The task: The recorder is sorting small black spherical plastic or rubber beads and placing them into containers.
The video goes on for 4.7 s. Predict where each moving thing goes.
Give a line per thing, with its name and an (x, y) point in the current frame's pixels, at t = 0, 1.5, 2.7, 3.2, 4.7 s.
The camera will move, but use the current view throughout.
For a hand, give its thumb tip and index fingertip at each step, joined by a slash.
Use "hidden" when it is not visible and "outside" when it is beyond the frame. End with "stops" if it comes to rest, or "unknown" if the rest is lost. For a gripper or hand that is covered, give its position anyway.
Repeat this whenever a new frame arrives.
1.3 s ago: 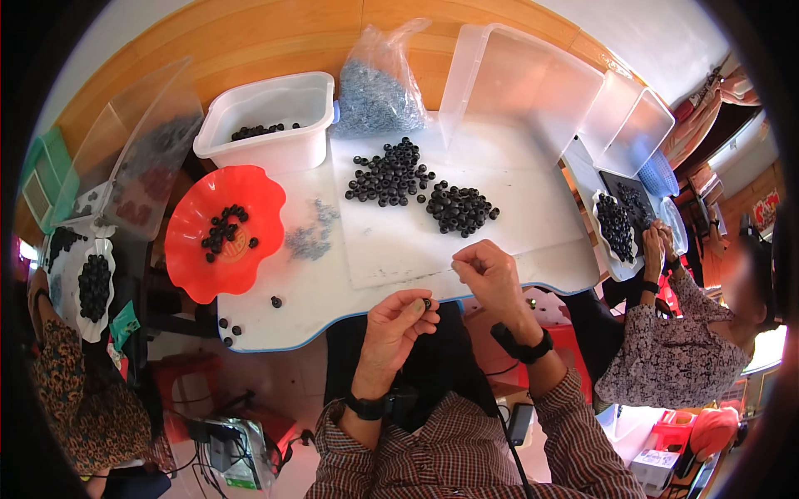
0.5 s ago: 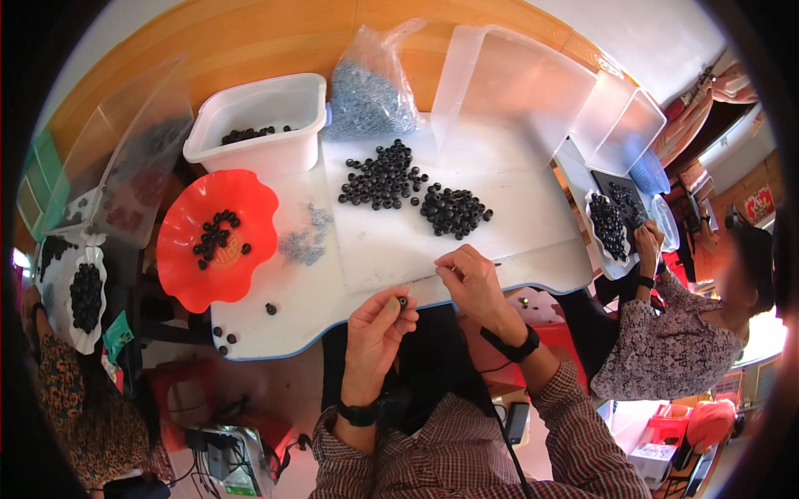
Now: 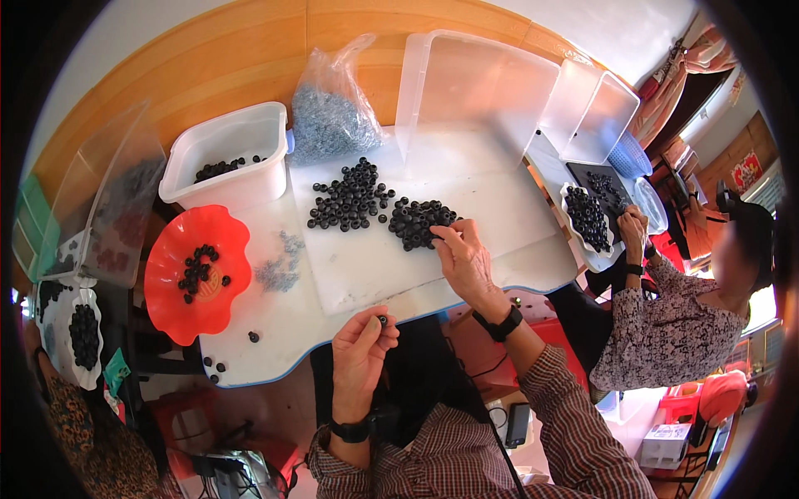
black plastic bead: (382, 321) (383, 320) (384, 319) (389, 320) (401, 324)
black plastic bead: hidden hidden (441, 257) (432, 272) (432, 272)
small black bead cap: hidden hidden (454, 245) (456, 245) (408, 321)
left hand: (374, 321)/(383, 309) (375, 319)/(383, 309) (374, 318)/(384, 307) (378, 319)/(388, 307) (390, 326)/(396, 309)
right hand: (439, 244)/(436, 231) (469, 229)/(462, 227) (459, 246)/(459, 243) (460, 248)/(457, 240) (413, 327)/(408, 314)

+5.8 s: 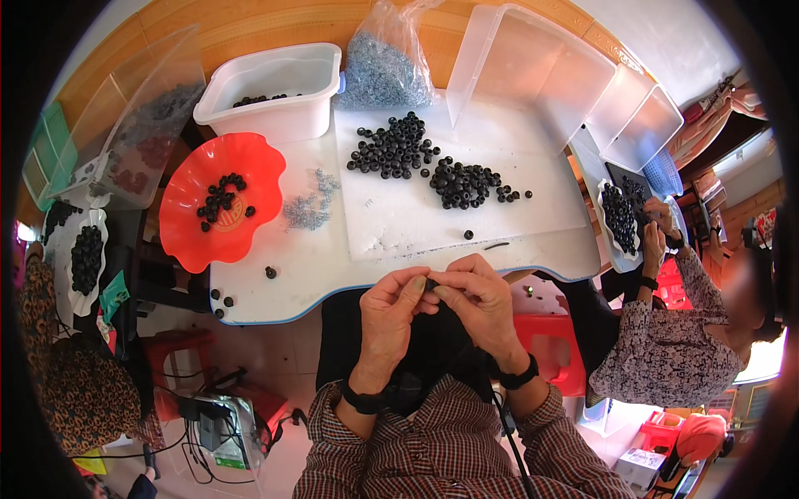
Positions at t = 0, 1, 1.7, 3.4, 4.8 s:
black plastic bead: (428, 284) hidden (423, 289) (300, 258) hidden
left hand: (419, 280)/(426, 269) (426, 284)/(430, 273) (411, 282)/(428, 273) (286, 256)/(299, 243) (405, 237)/(403, 236)
right hand: (441, 291)/(437, 276) (438, 296)/(437, 287) (443, 298)/(441, 284) (423, 295)/(420, 283) (446, 279)/(447, 265)

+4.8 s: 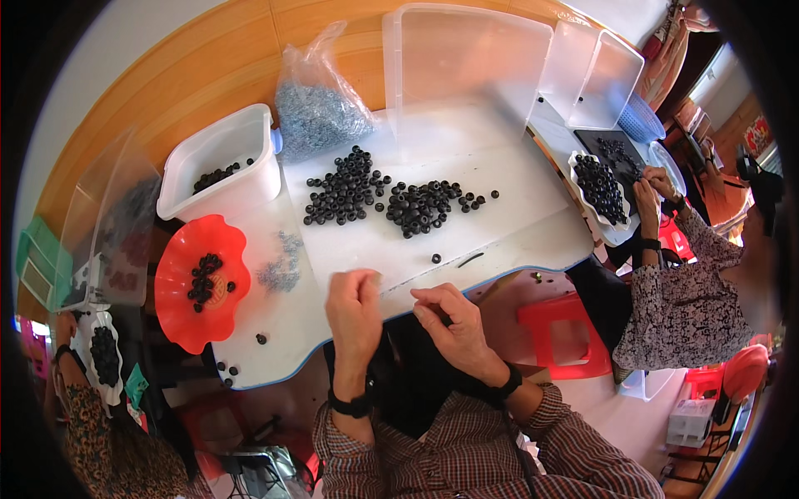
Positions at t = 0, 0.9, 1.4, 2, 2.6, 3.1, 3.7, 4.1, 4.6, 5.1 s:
black plastic bead: (436, 258) hidden hidden (427, 292) (426, 303) (427, 303) (421, 302) (422, 303) (415, 298) (406, 297)
small black bead cap: hidden hidden hidden hidden hidden hidden hidden (452, 213) (431, 274) (411, 281)
left hand: (371, 278)/(370, 277) (437, 269)/(435, 253) (428, 268)/(429, 257) (417, 292)/(425, 279) (418, 300)/(427, 288) (417, 300)/(427, 291) (411, 299)/(422, 291) (412, 300)/(422, 291) (405, 295)/(415, 286) (394, 296)/(405, 285)
right hand: (421, 309)/(417, 296) (458, 288)/(459, 283) (459, 288)/(461, 283) (441, 294)/(440, 288) (437, 306)/(439, 301) (438, 299)/(440, 296) (458, 216)/(456, 207) (456, 215)/(456, 209) (440, 275)/(432, 273) (418, 287)/(409, 278)

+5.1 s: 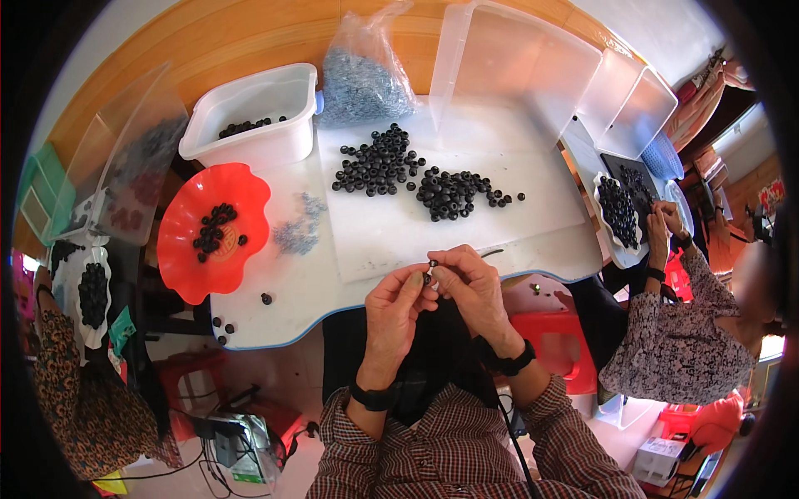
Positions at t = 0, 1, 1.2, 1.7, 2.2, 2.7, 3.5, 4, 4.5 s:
black plastic bead: (426, 278) (416, 279) (416, 280) (417, 280) (416, 286) (416, 294) (401, 290) (379, 293) (238, 274)
small black bead cap: (433, 263) (420, 278) (418, 279) (420, 279) (419, 286) (413, 288) (403, 290) (381, 293) (240, 274)
left hand: (414, 275)/(426, 266) (404, 276)/(415, 266) (405, 278)/(415, 267) (407, 278)/(413, 266) (403, 280)/(416, 270) (406, 289)/(417, 276) (381, 283)/(406, 274) (366, 286)/(380, 271) (223, 270)/(240, 268)
right hand: (440, 270)/(432, 260) (428, 279)/(418, 267) (428, 279)/(418, 268) (428, 282)/(425, 274) (432, 285)/(429, 278) (430, 297)/(429, 288) (423, 300)/(421, 290) (417, 305)/(415, 294) (428, 296)/(425, 287)

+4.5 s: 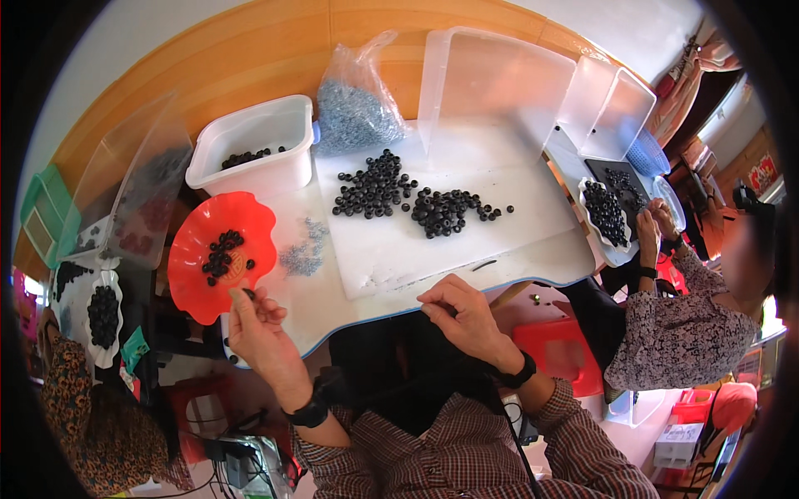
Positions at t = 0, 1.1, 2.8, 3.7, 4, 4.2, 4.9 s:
black plastic bead: hidden hidden (478, 211) (439, 305) (431, 309) (430, 309) (415, 305)
left hand: (234, 291)/(250, 289) (376, 293)/(383, 284) (388, 295)/(394, 288) (430, 306)/(435, 294) (419, 305)/(432, 296) (417, 305)/(431, 299) (407, 301)/(418, 293)
right hand: (428, 308)/(423, 300) (485, 211)/(479, 201) (482, 214)/(478, 206) (445, 314)/(447, 302) (443, 317)/(445, 305) (443, 318)/(441, 304) (428, 305)/(426, 300)

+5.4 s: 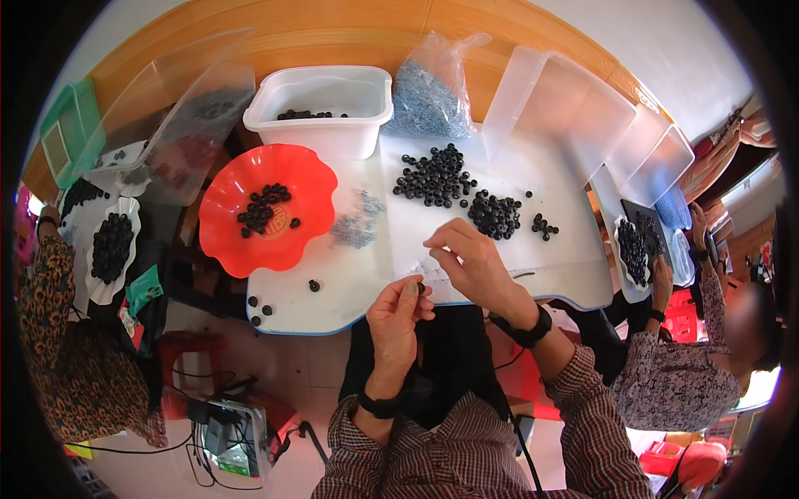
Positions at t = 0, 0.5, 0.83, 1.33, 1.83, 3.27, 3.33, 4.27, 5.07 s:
black plastic bead: (421, 288) (419, 288) (417, 288) (419, 288) (416, 288) (428, 291) (428, 292) (438, 297) (439, 298)
tiny translucent blue insert: hidden hidden (385, 221) (385, 233) (407, 244) (434, 286) (434, 286) (440, 297) (439, 297)
left hand: (409, 283)/(420, 277) (409, 284)/(419, 278) (408, 285)/(419, 279) (408, 285)/(420, 278) (406, 284)/(416, 277) (415, 287)/(428, 281) (415, 287)/(429, 281) (429, 291)/(442, 288) (431, 291)/(440, 288)
right hand: (437, 254)/(432, 247) (398, 231)/(383, 221) (399, 227)/(393, 222) (394, 243)/(392, 236) (415, 249)/(411, 243) (443, 292)/(443, 287) (443, 292)/(443, 287) (448, 297)/(449, 293) (520, 228)/(518, 223)

